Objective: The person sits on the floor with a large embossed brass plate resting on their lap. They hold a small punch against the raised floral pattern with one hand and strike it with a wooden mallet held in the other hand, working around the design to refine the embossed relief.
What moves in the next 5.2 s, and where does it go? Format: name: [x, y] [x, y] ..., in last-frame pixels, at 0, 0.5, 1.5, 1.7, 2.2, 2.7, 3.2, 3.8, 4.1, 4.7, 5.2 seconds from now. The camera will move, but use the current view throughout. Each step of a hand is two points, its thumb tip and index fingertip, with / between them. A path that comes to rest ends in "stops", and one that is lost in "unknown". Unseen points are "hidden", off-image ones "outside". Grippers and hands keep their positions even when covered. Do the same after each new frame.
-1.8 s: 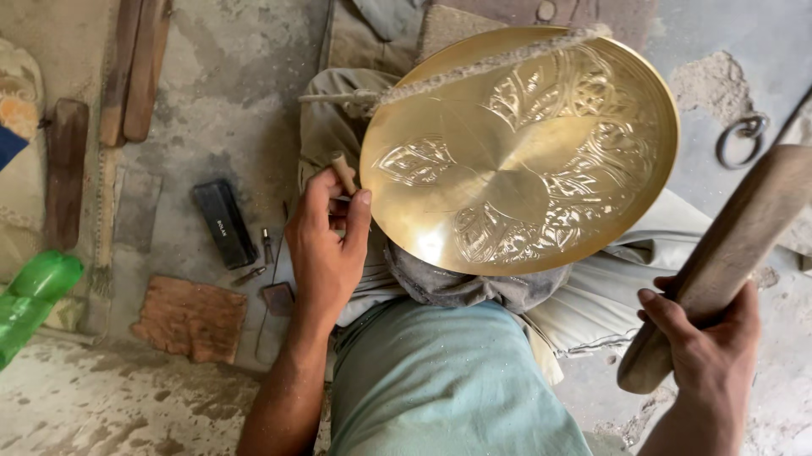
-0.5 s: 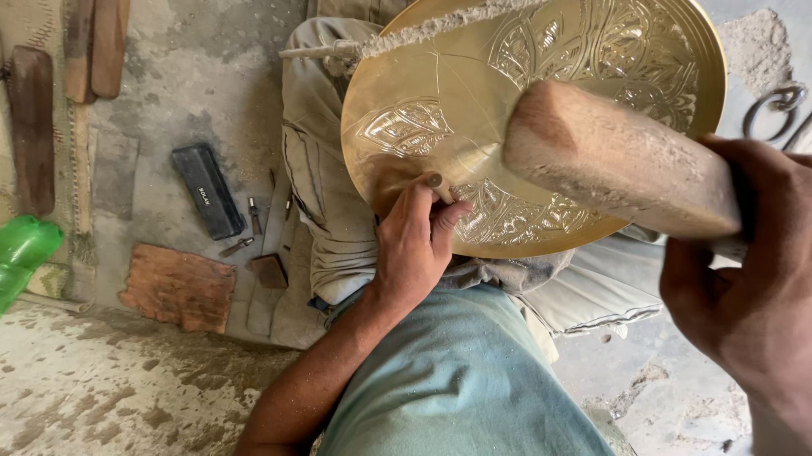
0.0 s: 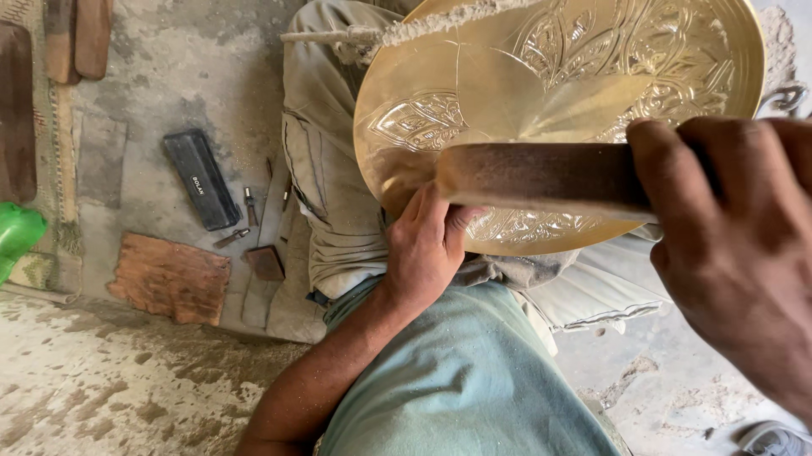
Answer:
wooden mallet stick: [615, 180] [617, 195] [696, 252] [658, 258] [728, 207] [553, 165] [571, 170] [543, 167] [564, 163] [775, 221] [760, 279]
small engraving punch: hidden hidden [564, 184] [557, 193] [469, 183] hidden hidden hidden hidden [476, 160] [559, 208]
left hand: [476, 204]/[460, 189] [472, 195]/[457, 166] [529, 191]/[561, 179] [534, 198]/[554, 183] [501, 190]/[476, 183] [468, 203]/[458, 185] [468, 198]/[449, 185] [465, 212]/[454, 206] [465, 203]/[452, 218] [495, 186]/[480, 151] [535, 218]/[571, 196]
right hand: [689, 198]/[651, 129] [683, 218]/[649, 149] [691, 268]/[726, 238] [686, 287]/[704, 252] [701, 253]/[740, 202] [597, 149]/[573, 97] [653, 171]/[611, 119] [596, 166]/[565, 112] [578, 156]/[565, 107] [689, 266]/[729, 239] [700, 288]/[745, 282]

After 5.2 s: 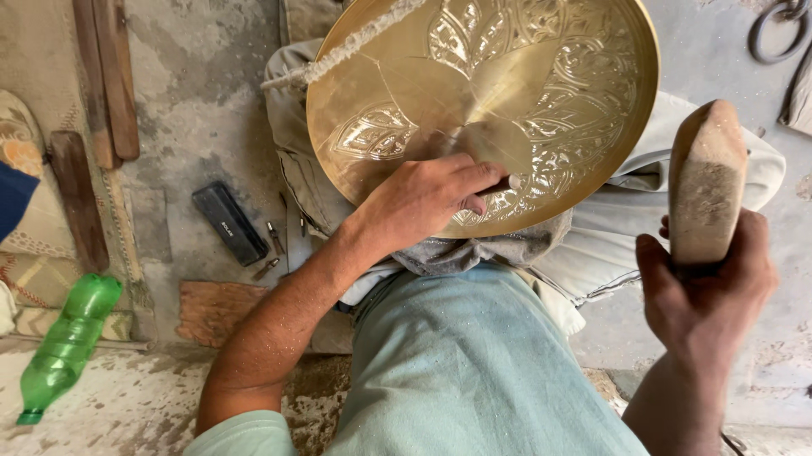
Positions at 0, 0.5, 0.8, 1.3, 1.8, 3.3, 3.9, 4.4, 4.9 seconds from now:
wooden mallet stick: [704, 215] [679, 241] [727, 236] [706, 260] [743, 214] [466, 127] [520, 91] [496, 104] [507, 113]
small engraving punch: [499, 186] [508, 191] [317, 244] [305, 290] [361, 206] [390, 171] [398, 164] [402, 162] [406, 158]
left hand: [481, 200]/[506, 172] [499, 204]/[514, 182] [348, 242]/[321, 223] [326, 290]/[299, 269] [384, 208]/[360, 192] [407, 173]/[385, 166] [416, 172]/[396, 154] [417, 172]/[396, 150] [421, 163]/[403, 144]
right hand: [648, 235]/[693, 220] [676, 268]/[702, 235] [681, 236]/[716, 226] [653, 264]/[691, 257] [666, 251]/[729, 207] [534, 125]/[456, 72] [558, 130]/[476, 79] [570, 134]/[494, 79] [563, 124]/[537, 40]

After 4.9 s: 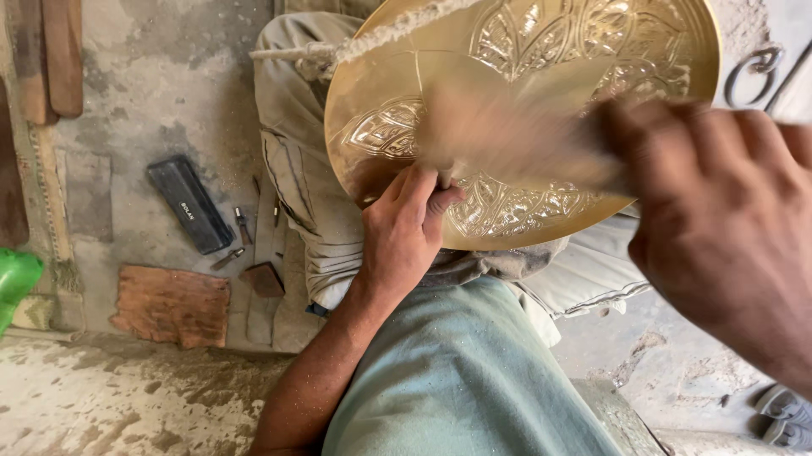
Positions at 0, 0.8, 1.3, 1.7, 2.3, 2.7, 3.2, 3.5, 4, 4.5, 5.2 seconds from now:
wooden mallet stick: [596, 149] [577, 142] [558, 134] [549, 140] [532, 142] [510, 142] [482, 148] [521, 232] [669, 186] [604, 179] [607, 131]
small engraving punch: [447, 177] [439, 171] [431, 174] [424, 179] [417, 187] [412, 195] [409, 203] [344, 190] [446, 165] [444, 171] [420, 163]
left hand: [462, 186]/[446, 161] [454, 182]/[436, 156] [449, 185]/[429, 162] [444, 190]/[424, 157] [439, 195]/[411, 162] [433, 197]/[404, 198] [431, 209]/[405, 207] [404, 206]/[378, 191] [456, 187]/[447, 142] [453, 187]/[447, 145] [437, 184]/[416, 147]
right hand: [662, 173]/[664, 73] [641, 174]/[604, 91] [628, 148]/[593, 77] [609, 149]/[580, 87] [576, 137]/[547, 85] [539, 138]/[510, 92] [498, 137]/[474, 85] [609, 242]/[535, 168] [703, 230]/[730, 159] [658, 202]/[698, 111] [651, 180]/[624, 104]

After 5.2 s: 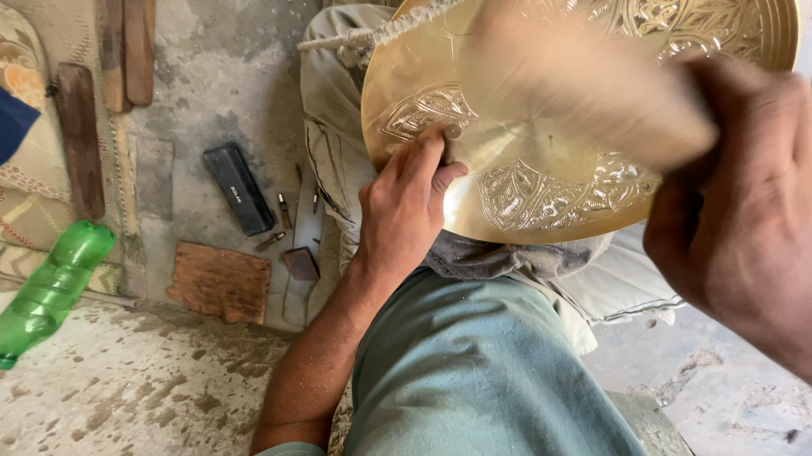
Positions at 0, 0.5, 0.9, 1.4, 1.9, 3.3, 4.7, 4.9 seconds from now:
wooden mallet stick: [647, 108] [583, 121] [535, 127] [505, 148] [594, 145] [513, 175] [491, 139] [494, 174]
small engraving punch: [450, 143] [431, 161] [436, 163] [441, 165] [447, 168] hidden [438, 205] hidden
left hand: [467, 165]/[447, 127] [450, 168]/[422, 137] [439, 173]/[415, 179] [433, 192]/[416, 199] [462, 180]/[440, 157] [446, 207]/[426, 214] [463, 209]/[443, 220] [462, 216]/[446, 222]
right hand: [695, 161]/[666, 78] [641, 127]/[612, 66] [577, 130]/[547, 66] [552, 153]/[509, 91] [651, 157]/[624, 90] [501, 170]/[481, 96] [520, 155]/[509, 98] [504, 168]/[479, 117]

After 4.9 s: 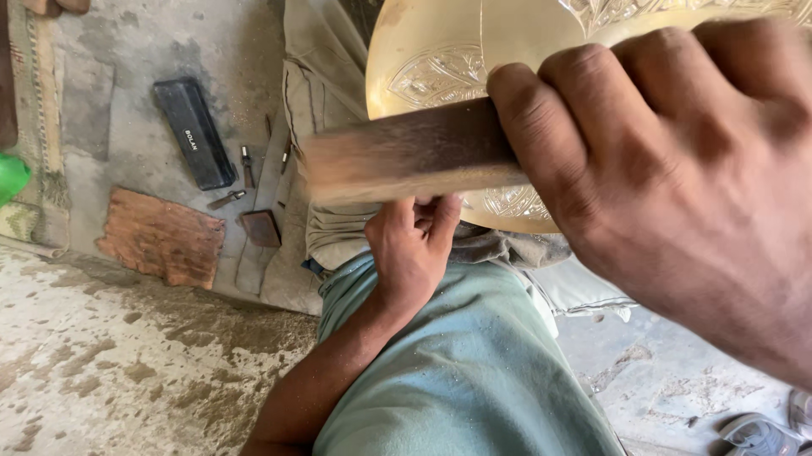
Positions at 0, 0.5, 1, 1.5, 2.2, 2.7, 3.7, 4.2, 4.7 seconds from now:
wooden mallet stick: [533, 137] [501, 163] [529, 188] [729, 172] [672, 119] [588, 93] [740, 108] [752, 97] [752, 89]
small engraving punch: hidden hidden hidden [399, 184] [428, 154] [434, 153] [467, 144] [474, 143] [485, 141]
left hand: [459, 191]/[439, 195] [463, 207]/[452, 209] [474, 223]/[463, 220] [436, 189]/[407, 168] [459, 162]/[432, 144] [466, 162]/[439, 155] [496, 160]/[468, 151] [498, 160]/[476, 137] [505, 162]/[487, 136]
right hand: [545, 132]/[531, 57] [520, 167]/[543, 112] [564, 187]/[586, 139] outside [759, 188]/[782, 59] [673, 154]/[644, 60] [734, 164]/[743, 37] [714, 145]/[740, 19] [722, 163]/[766, 60]

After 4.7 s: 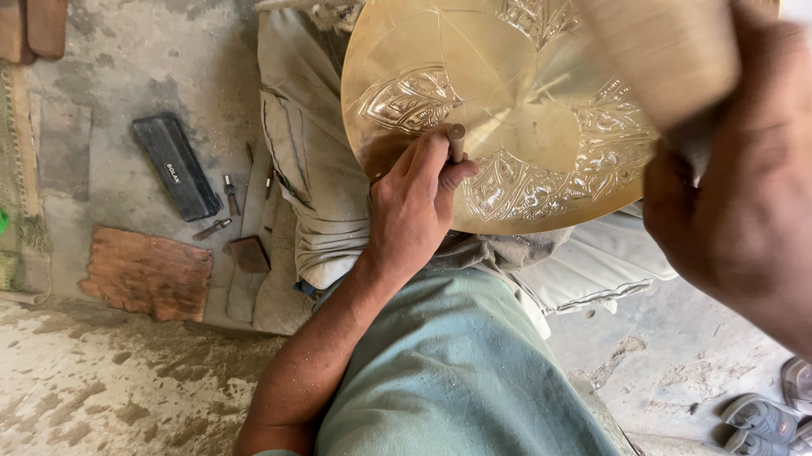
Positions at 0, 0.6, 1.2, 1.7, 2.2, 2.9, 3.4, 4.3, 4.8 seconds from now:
wooden mallet stick: [679, 76] [639, 99] [642, 69] [601, 100] [587, 100] [568, 75] [727, 120] [658, 68] [669, 54]
small engraving punch: [455, 144] [465, 141] [464, 138] [454, 147] [443, 155] [439, 158] [432, 121] [441, 121] [434, 128]
left hand: [476, 163]/[457, 140] [484, 160]/[466, 123] [486, 159]/[461, 129] [481, 162]/[451, 125] [471, 163]/[437, 157] [472, 178]/[439, 181] [454, 140]/[428, 92] [456, 148]/[440, 99] [449, 152]/[427, 112]
right hand: [666, 144]/[685, 49] [696, 134]/[693, 43] [699, 108]/[709, 8] [682, 88]/[652, 24] [646, 85]/[624, 34] [605, 90]/[591, 38] [731, 170]/[737, 84] [695, 136]/[707, 23] [665, 110]/[684, 6]

